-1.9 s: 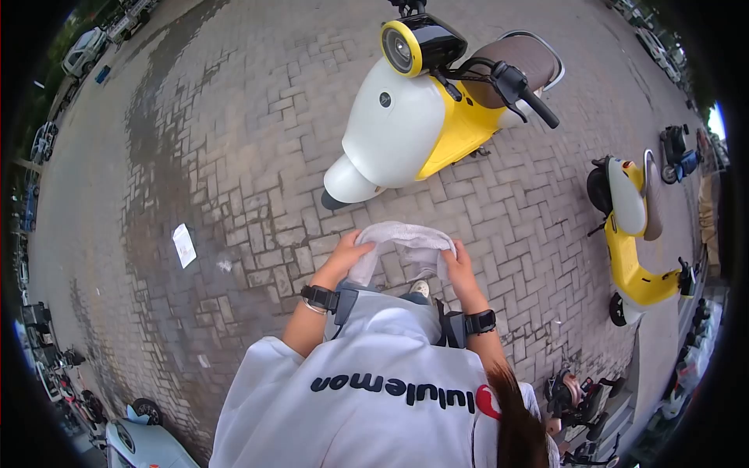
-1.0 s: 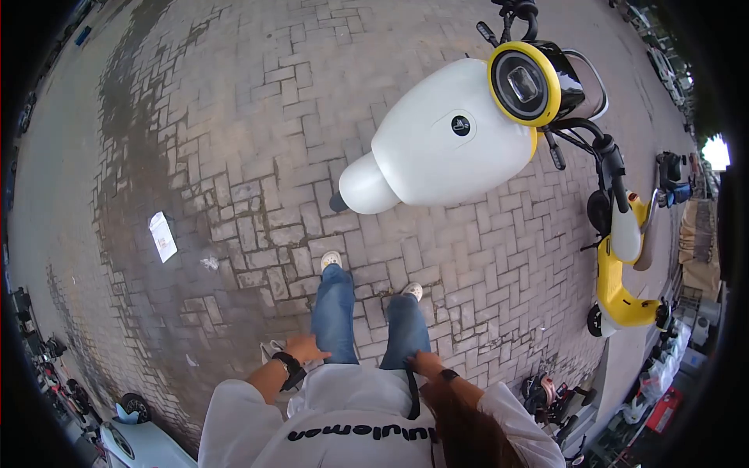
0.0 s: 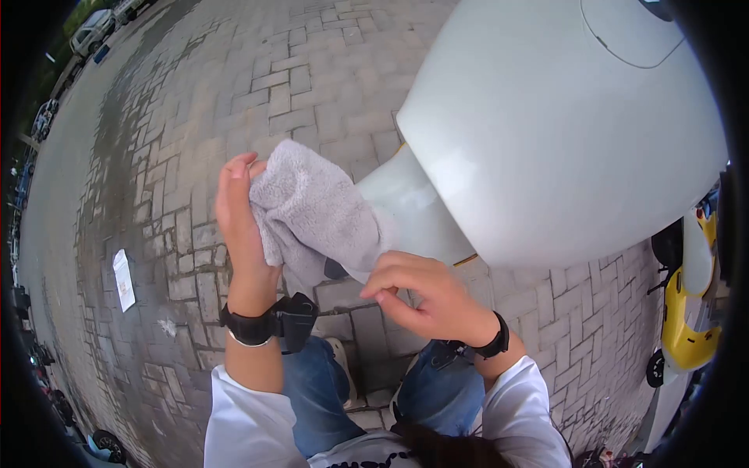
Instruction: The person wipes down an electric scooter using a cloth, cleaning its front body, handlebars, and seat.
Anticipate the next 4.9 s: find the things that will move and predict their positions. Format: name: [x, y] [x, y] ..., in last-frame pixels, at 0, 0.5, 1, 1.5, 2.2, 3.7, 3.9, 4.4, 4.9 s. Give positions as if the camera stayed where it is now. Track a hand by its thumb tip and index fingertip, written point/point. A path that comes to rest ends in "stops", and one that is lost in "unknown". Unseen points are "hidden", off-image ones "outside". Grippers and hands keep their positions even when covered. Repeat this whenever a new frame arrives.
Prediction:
light grey cloth: [314, 213] [376, 199] [360, 189] [411, 225] [364, 201] [469, 233] [446, 204] [472, 207] [417, 170]
left hand: [245, 166]/[266, 158] [375, 218]/[367, 205] [342, 233]/[349, 197] [400, 269]/[416, 241] [353, 207]/[367, 173] [470, 286]/[494, 239] [443, 247]/[457, 191] [482, 266]/[503, 228] [428, 178]/[437, 138]
right hand: [378, 297]/[368, 291] [376, 253]/[399, 215] [360, 250]/[370, 218] [428, 296]/[421, 288] [381, 233]/[359, 205] [475, 301]/[485, 300] [459, 274]/[458, 261] [464, 289]/[481, 285] [428, 243]/[435, 227]

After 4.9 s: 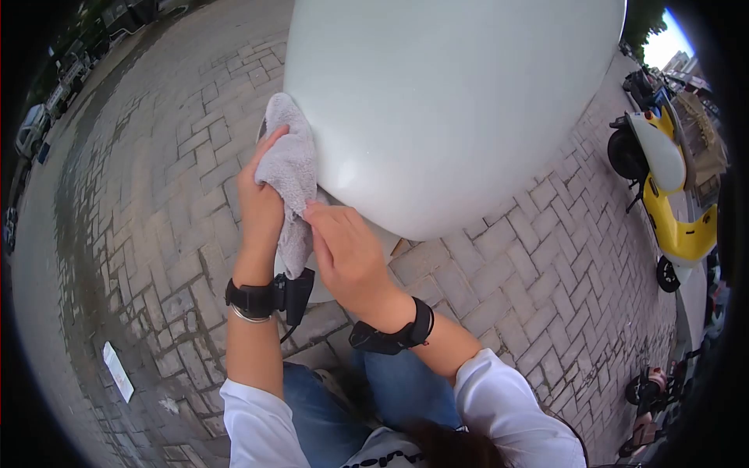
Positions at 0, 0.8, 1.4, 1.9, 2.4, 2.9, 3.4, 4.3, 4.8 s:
light grey cloth: [291, 170] [308, 272] [317, 245] [310, 217] [319, 216] [292, 207] [350, 229] [361, 236] [346, 238]
left hand: [304, 173]/[302, 133] [244, 297]/[212, 294] [268, 259]/[272, 218] [311, 266]/[312, 220] [327, 275]/[341, 232] [234, 215]/[256, 187] [377, 279]/[380, 237] [402, 289]/[406, 240] [358, 276]/[351, 228]
right hand: [321, 235]/[309, 213] [317, 374]/[319, 366] [294, 312]/[305, 274] [297, 279]/[318, 243] [331, 259]/[352, 231] [271, 248]/[282, 215] [327, 271]/[366, 230] [329, 270]/[366, 239] [336, 263]/[386, 242]

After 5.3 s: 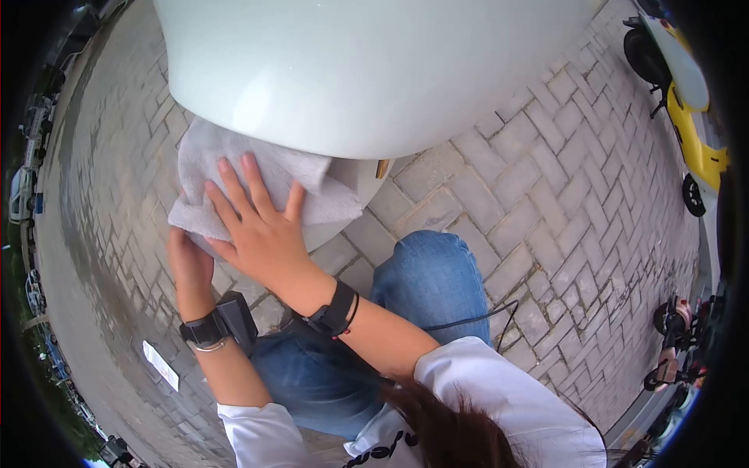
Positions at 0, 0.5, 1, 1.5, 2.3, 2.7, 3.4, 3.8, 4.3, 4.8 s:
light grey cloth: [260, 181] [315, 200] [273, 167] [241, 196] [254, 204] [242, 148] [236, 184] [231, 176] [230, 173] [224, 194]
left hand: [171, 211]/[185, 186] [356, 284]/[337, 234] [271, 207]/[272, 161] [257, 200]/[232, 160] [221, 198]/[230, 185] [275, 197]/[259, 138] [228, 239]/[226, 203] [222, 209]/[195, 169] [219, 215]/[195, 168] [212, 229]/[192, 175]
right hand: [212, 241]/[207, 189] [388, 206]/[388, 172] [319, 234]/[341, 195] [286, 225]/[266, 202] [264, 265]/[232, 248] [289, 183]/[295, 147] [260, 233]/[226, 220] [275, 232]/[249, 211] [280, 213]/[253, 191] [273, 251]/[245, 222]

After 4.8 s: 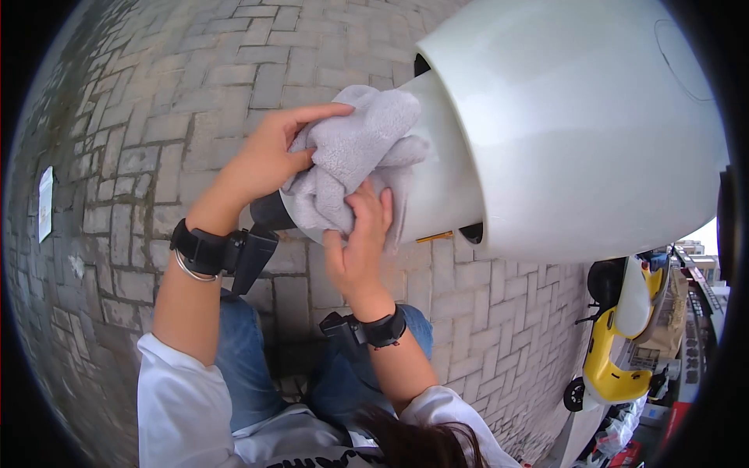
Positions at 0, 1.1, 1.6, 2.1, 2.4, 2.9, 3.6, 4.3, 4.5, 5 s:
light grey cloth: [355, 154] [394, 176] [389, 181] [393, 182] [378, 218] [305, 146] [495, 108] [494, 112] [513, 126] [489, 156]
left hand: [313, 165]/[349, 111] [394, 219]/[432, 199] [374, 203]/[420, 192] [407, 232]/[425, 217] [378, 264]/[381, 254] [304, 113]/[305, 109] [459, 178]/[512, 153] [452, 168]/[513, 149] [474, 193]/[532, 178] [431, 211]/[484, 204]
right hand: [332, 229]/[344, 190] [296, 313]/[306, 309] [356, 274]/[367, 261] [349, 310]/[358, 283] [344, 315]/[362, 297] [373, 268]/[379, 267] [410, 229]/[432, 210] [398, 227]/[422, 206] [417, 225]/[432, 211] [402, 224]/[412, 209]

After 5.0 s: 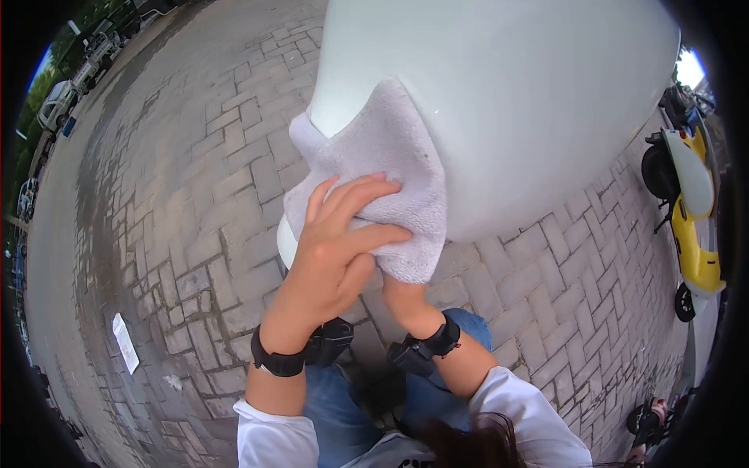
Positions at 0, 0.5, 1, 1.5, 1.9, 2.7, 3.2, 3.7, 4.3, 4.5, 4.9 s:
light grey cloth: [380, 175] [269, 255] [325, 233] [348, 211] [331, 226] [335, 191] [331, 237] [336, 178] [316, 232] [313, 261] [267, 238]
left hand: [353, 250]/[399, 218] [232, 248]/[240, 216] [302, 248]/[295, 212] [295, 232]/[287, 194] [289, 230]/[277, 206] [336, 194]/[311, 165] [295, 238]/[289, 228] [354, 200]/[341, 158] [279, 236]/[287, 234] [286, 270]/[293, 257] [263, 271]/[265, 248]
right hand: [383, 255]/[383, 238] [303, 322]/[319, 248] [337, 259]/[341, 235] [434, 265]/[441, 245] [427, 286]/[460, 269] [337, 212]/[353, 174] [312, 277]/[305, 249] [348, 196]/[372, 156] [285, 273]/[275, 239] [301, 297]/[283, 276] [285, 299]/[268, 281]

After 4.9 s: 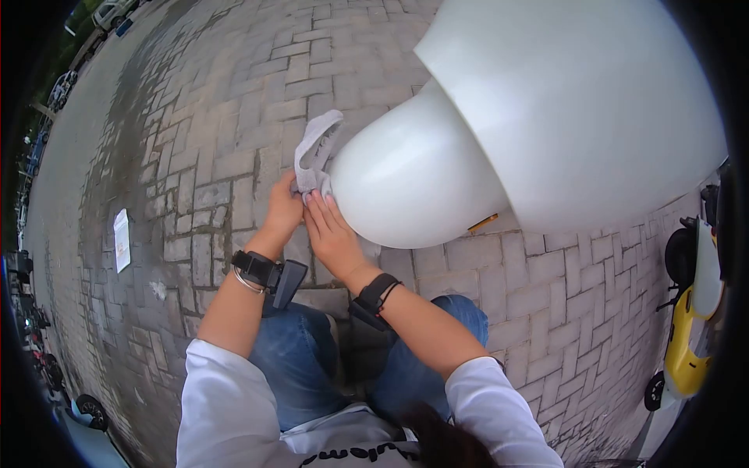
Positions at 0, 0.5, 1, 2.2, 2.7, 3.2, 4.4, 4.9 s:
light grey cloth: [317, 164] [310, 239] [332, 205] hidden hidden hidden hidden hidden
left hand: [299, 197]/[310, 174] [275, 236]/[284, 235] [323, 216]/[320, 212] unknown
right hand: [315, 230]/[305, 206] [302, 267]/[285, 253] [338, 261]/[315, 245] unknown

